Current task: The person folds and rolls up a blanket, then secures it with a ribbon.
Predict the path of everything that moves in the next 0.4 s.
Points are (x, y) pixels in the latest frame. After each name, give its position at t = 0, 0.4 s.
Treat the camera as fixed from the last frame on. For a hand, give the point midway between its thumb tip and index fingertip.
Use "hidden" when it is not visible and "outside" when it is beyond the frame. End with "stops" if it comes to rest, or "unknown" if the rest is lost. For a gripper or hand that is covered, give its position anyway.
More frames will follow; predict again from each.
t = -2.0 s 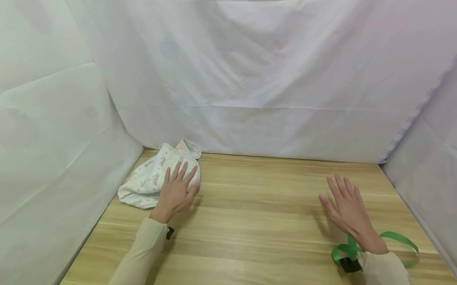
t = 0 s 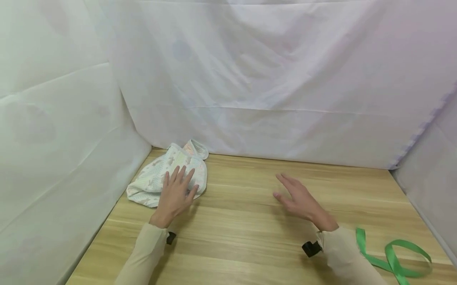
right hand: (277, 185) (256, 186)

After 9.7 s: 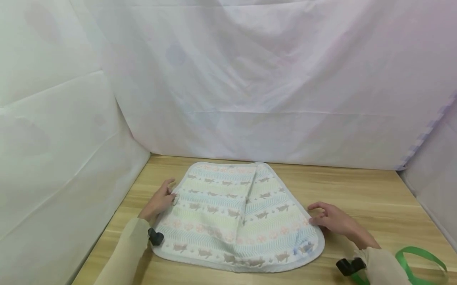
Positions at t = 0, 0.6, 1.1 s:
right hand: (311, 216) (288, 183) (285, 181)

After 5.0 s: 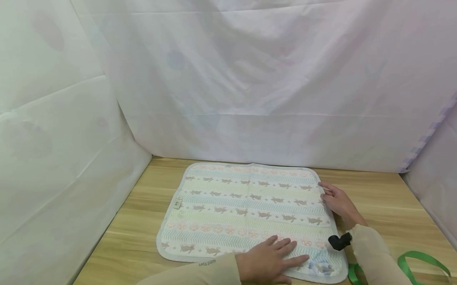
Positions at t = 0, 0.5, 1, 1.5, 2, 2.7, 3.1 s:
pastel striped baby blanket: (251, 215) (251, 215) (251, 215) (251, 216) (253, 215) (250, 208) (244, 205)
left hand: (303, 274) (310, 280) (319, 278) (327, 277) (333, 280) (296, 244) (282, 235)
right hand: (325, 191) (324, 191) (324, 191) (324, 191) (324, 189) (324, 179) (324, 169)

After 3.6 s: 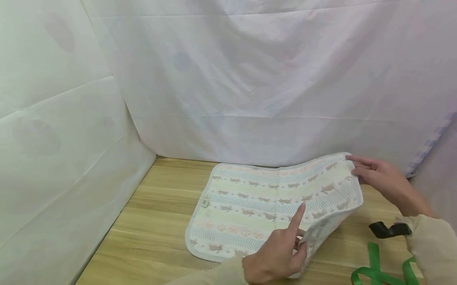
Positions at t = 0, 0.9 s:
pastel striped baby blanket: (275, 209) (256, 214)
left hand: (306, 227) (266, 221)
right hand: (351, 163) (296, 152)

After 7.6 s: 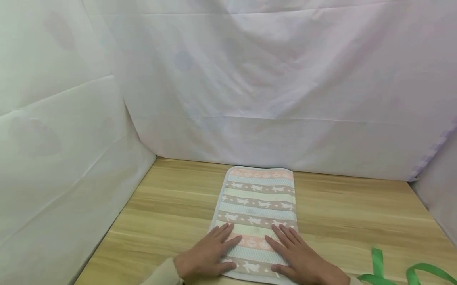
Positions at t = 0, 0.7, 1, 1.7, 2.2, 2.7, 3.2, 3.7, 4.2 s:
right hand: (270, 255) (266, 261) (265, 273) (267, 276) (271, 265) (272, 269) (276, 275) (278, 267) (278, 251)

